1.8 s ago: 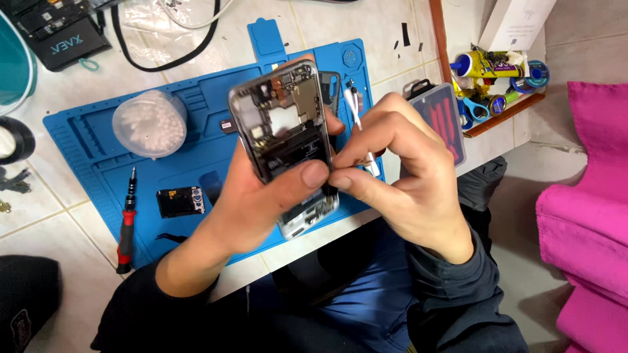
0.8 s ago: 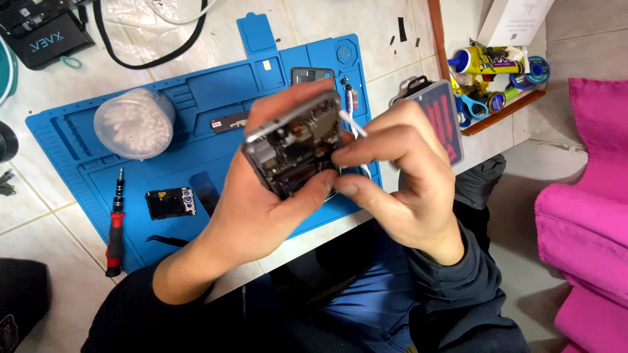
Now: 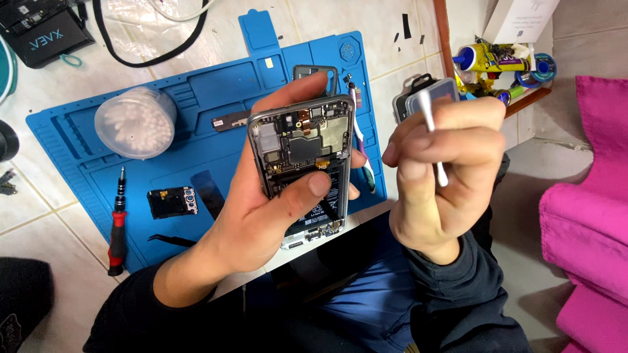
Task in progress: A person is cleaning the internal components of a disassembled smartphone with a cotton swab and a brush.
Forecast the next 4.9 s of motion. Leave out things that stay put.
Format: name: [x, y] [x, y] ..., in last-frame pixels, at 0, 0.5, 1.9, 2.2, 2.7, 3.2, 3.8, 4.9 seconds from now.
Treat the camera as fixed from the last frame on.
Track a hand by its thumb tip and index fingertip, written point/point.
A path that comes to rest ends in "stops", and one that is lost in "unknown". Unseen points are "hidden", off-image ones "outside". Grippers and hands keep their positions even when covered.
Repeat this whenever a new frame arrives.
white cotton swab: [433, 138] [408, 174] [361, 207] [360, 208] [362, 209] [360, 209] [358, 202] [396, 148]
left hand: [323, 180]/[320, 81] [338, 177]/[316, 82] [340, 183]/[321, 96] [340, 183]/[322, 96] [340, 185]/[323, 97] [344, 183]/[324, 97] [337, 185]/[322, 102] [335, 181]/[318, 94]
right hand: [420, 160]/[422, 151] [406, 171]/[406, 166] [340, 203]/[366, 203] [343, 207]/[369, 203] [344, 208]/[366, 205] [340, 207]/[366, 205] [342, 206]/[368, 199] [389, 148]/[402, 145]

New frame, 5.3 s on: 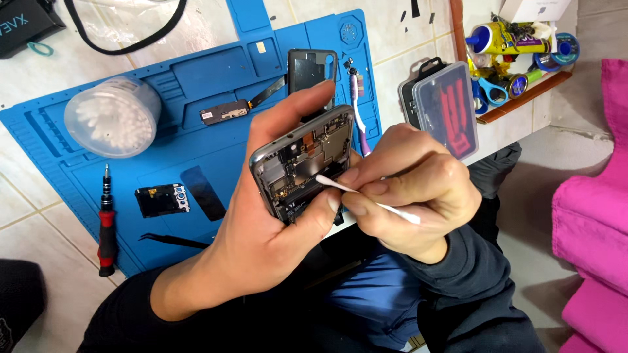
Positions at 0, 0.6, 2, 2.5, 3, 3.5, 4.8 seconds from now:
opened smartphone with exposed internals: [305, 176] [305, 175] [304, 174] [250, 166] [265, 172] [261, 171] [268, 214]
white cotton swab: [367, 199] [370, 197] [382, 190] hidden hidden hidden hidden
pink and white toothbrush: [359, 123] [359, 123] [359, 123] [359, 123] [359, 133] [365, 123] [472, 317]
left hand: [339, 188]/[320, 93] [337, 188]/[323, 91] [337, 192]/[321, 92] [264, 183]/[301, 133] [298, 189]/[280, 69] [286, 184]/[270, 72] [308, 232]/[268, 96]
right hand: [344, 193]/[386, 198] [349, 182]/[388, 199] [369, 163]/[405, 194] [310, 156]/[322, 167] [354, 119]/[377, 110] [373, 111]/[380, 109] [448, 222]/[463, 201]

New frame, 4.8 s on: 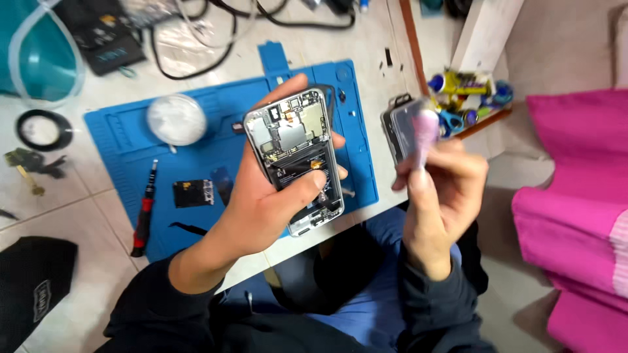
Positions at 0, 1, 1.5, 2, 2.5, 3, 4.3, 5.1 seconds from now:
opened smartphone with exposed internals: [296, 163] [295, 158] [267, 175] [262, 177] [274, 165] [289, 164] [280, 161] [278, 156]
pink and white toothbrush: [420, 167] [325, 206] [302, 227] [331, 242] [314, 208] [322, 194] [306, 190] [308, 184]
left hand: [324, 173]/[302, 86] [323, 175]/[299, 84] [301, 182]/[270, 85] [296, 187]/[265, 86] [299, 179]/[274, 72] [306, 178]/[295, 79] [310, 174]/[291, 75] [303, 168]/[288, 71]
right hand: [418, 172]/[428, 162] [343, 212]/[351, 199] [322, 214]/[327, 196] [359, 227]/[369, 200] [337, 208]/[344, 189] [332, 204]/[340, 190] [315, 208]/[321, 193] [320, 199]/[331, 184]

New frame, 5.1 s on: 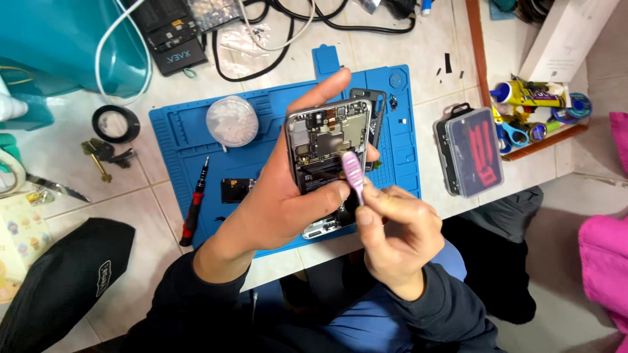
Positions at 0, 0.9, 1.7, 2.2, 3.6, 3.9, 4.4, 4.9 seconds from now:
opened smartphone with exposed internals: [328, 167] [333, 172] [303, 320] [301, 337] [280, 310] [276, 313] [282, 300] [276, 308]
pink and white toothbrush: [362, 203] [375, 200] [377, 290] [385, 304] [342, 327] [343, 320] [336, 328] [351, 319]
left hand: [353, 181]/[345, 80] [363, 193]/[352, 84] outside/[320, 215] outside/[329, 224] [317, 321]/[293, 215] [309, 327]/[286, 213] [314, 320]/[296, 199] [306, 336]/[290, 199]
right hand: [363, 210]/[375, 195] [377, 209]/[387, 192] [377, 300]/[374, 273] [385, 324]/[379, 279] [344, 343]/[349, 306] [346, 335]/[351, 299] [333, 339]/[336, 309] [347, 331]/[350, 303]

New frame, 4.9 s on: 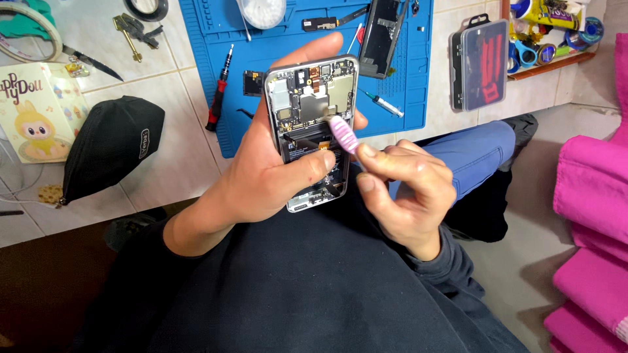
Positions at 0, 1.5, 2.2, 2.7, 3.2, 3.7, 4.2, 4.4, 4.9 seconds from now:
opened smartphone with exposed internals: [314, 133] [325, 143] [324, 142] [321, 141] [326, 151] [338, 153] stops
pink and white toothbrush: [365, 165] [379, 159] [371, 161] [373, 162] [379, 204] [401, 175] [400, 173] [400, 174] [396, 179]
left hand: [336, 151]/[332, 46] [299, 201]/[328, 63] [307, 188]/[326, 62] [300, 173]/[327, 57] [285, 125]/[353, 73] [300, 199]/[351, 76] [308, 208]/[352, 76] [313, 214]/[356, 75] [302, 184]/[354, 67]
right hand: [361, 173]/[366, 153] [324, 170]/[359, 146] [320, 160]/[344, 132] [325, 152]/[347, 156] [342, 181]/[344, 184] [343, 150]/[360, 158] [341, 152]/[358, 157] [340, 149]/[357, 156] [329, 167]/[355, 150]

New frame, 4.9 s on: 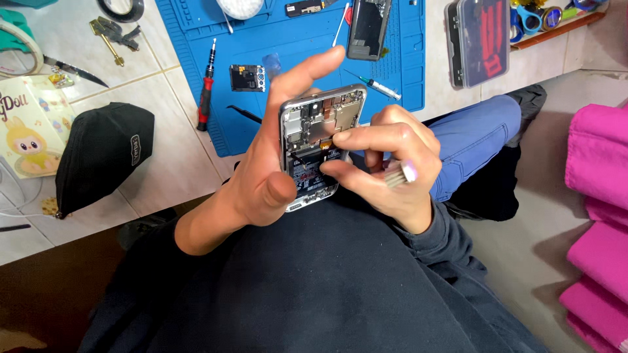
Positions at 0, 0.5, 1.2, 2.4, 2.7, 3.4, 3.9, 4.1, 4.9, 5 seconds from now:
opened smartphone with exposed internals: [318, 147] [301, 183] [320, 184] [328, 158] [315, 153] [337, 124] [391, 123] [397, 116] [351, 155] [343, 167]
pink and white toothbrush: [391, 170] [381, 183] [396, 177] [415, 116] [406, 131] [420, 120] [465, 107] [466, 118] [435, 143] [427, 158]
left hand: [278, 190]/[334, 53] [295, 199]/[312, 87] [338, 195]/[330, 95] [348, 161]/[297, 45] [329, 160]/[295, 43] [337, 112]/[309, 37] [332, 111]/[393, 27] [349, 94]/[401, 29] [311, 130]/[380, 71] [304, 158]/[370, 84]
right hand: [320, 161]/[345, 141] [315, 173]/[357, 150] [338, 171]/[366, 145] [357, 132]/[370, 111] [349, 135]/[363, 115] [355, 153]/[387, 116] [404, 124]/[429, 101] [395, 132]/[416, 101] [363, 129]/[378, 139] [354, 142]/[371, 150]

